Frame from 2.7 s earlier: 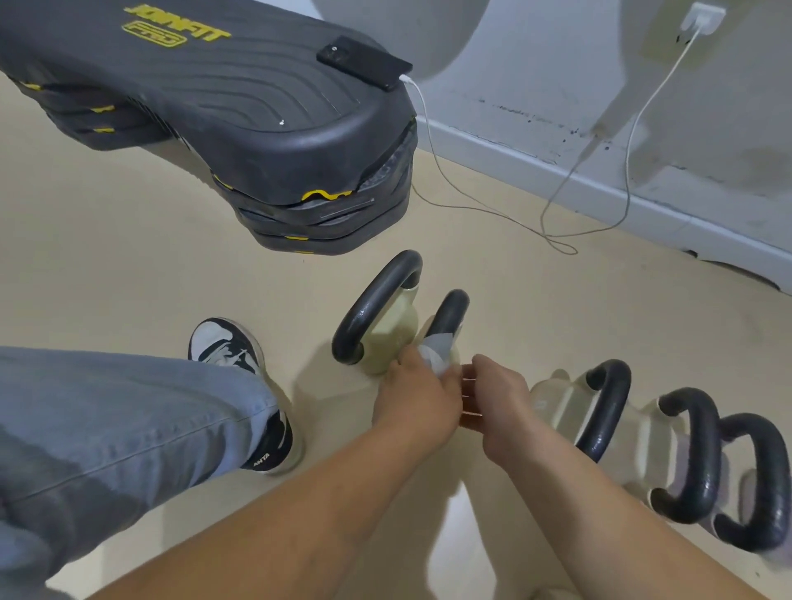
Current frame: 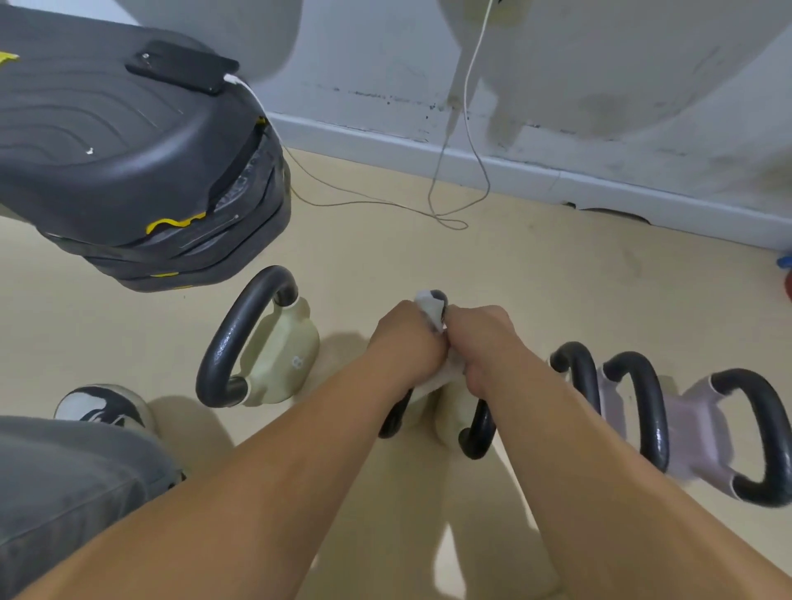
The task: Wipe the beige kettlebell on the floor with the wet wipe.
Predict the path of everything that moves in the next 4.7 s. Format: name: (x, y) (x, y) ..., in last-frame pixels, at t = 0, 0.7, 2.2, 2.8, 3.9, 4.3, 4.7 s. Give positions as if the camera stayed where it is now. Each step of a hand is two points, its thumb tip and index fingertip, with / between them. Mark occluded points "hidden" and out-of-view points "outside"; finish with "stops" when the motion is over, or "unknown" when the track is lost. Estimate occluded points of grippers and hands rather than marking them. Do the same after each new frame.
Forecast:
white wet wipe: (432, 314) (247, 392) (225, 344) (245, 330) (254, 290) (226, 360) (271, 287)
second beige kettlebell with black handle: (418, 377) (421, 345) stops
left hand: (435, 329)/(428, 335) (244, 417)/(257, 378) (201, 331)/(214, 341) (242, 339)/(226, 309) (240, 298)/(245, 306) (222, 369)/(219, 335) (263, 286)/(253, 304)
right hand: (444, 325)/(449, 333) (303, 328)/(289, 331) (257, 338)/(267, 327) (275, 330)/(280, 325) (260, 313)/(272, 324) (276, 340)/(279, 327) (275, 322)/(279, 330)

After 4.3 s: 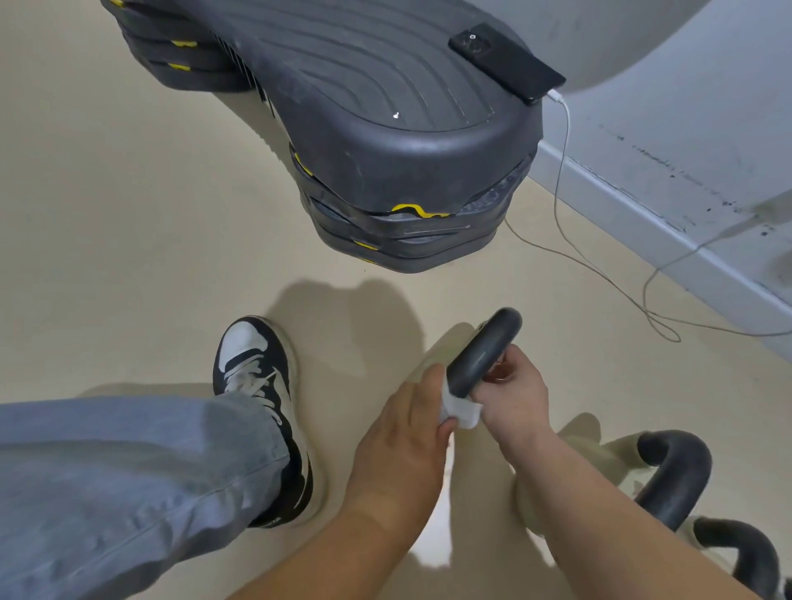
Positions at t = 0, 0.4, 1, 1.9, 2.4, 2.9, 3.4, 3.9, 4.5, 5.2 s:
white wet wipe: (458, 407) (512, 339) (492, 366) (490, 365) (541, 308) (466, 391) (483, 360) (500, 328) (467, 359) (485, 338)
left hand: (458, 420)/(451, 369) (507, 336)/(476, 341) (477, 378)/(466, 328) (446, 400)/(483, 328) (498, 342)/(516, 325) (449, 417)/(458, 348) (499, 339)/(508, 329) (469, 381)/(521, 308) (469, 353)/(459, 359) (511, 334)/(511, 330)
right hand: (469, 384)/(477, 371) (478, 365)/(478, 375) (471, 373)/(482, 370) (480, 382)/(494, 382) (481, 370)/(482, 373) (476, 381)/(491, 376) (470, 376)/(478, 375) (498, 401)/(501, 394) (483, 382)/(470, 402) (516, 363)/(483, 376)

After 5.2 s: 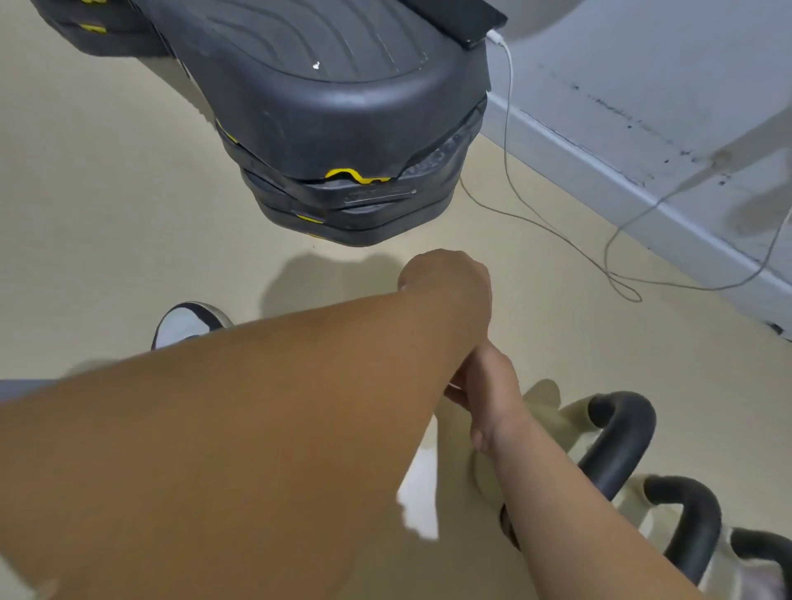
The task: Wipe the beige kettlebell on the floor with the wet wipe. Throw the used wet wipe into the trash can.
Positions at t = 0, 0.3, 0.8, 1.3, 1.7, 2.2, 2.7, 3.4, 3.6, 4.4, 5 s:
white wet wipe: (421, 309) (430, 299) (415, 328) (419, 324) (422, 321) (475, 346) (540, 401) (526, 397) (528, 401) outside hidden
beige kettlebell with black handle: (425, 317) (425, 317) (425, 317) (425, 317) (425, 317) (438, 361) (503, 399) (497, 380) (509, 380) (450, 434) (450, 434)
left hand: (457, 303)/(457, 299) (428, 343)/(460, 279) (417, 336)/(395, 306) (449, 320)/(451, 287) (429, 337)/(408, 327) (492, 348)/(505, 369) (531, 442)/(535, 432) (525, 423)/(535, 435) (524, 430)/(554, 449) unknown
right hand: (466, 334)/(432, 350) (481, 336)/(440, 351) (436, 341)/(407, 357) (445, 353)/(426, 359) (463, 322)/(433, 342) (515, 335)/(481, 352) (569, 369)/(553, 379) (545, 344)/(553, 381) (589, 334)/(570, 376) (746, 516)/(615, 436) unknown

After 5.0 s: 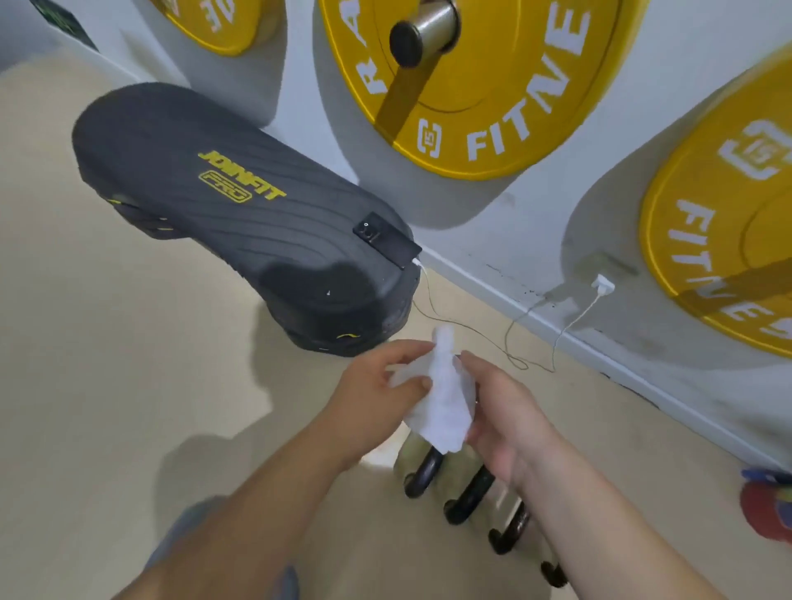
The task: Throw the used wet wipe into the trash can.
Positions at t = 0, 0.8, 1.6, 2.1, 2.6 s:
white wet wipe: (442, 396) hidden hidden hidden outside

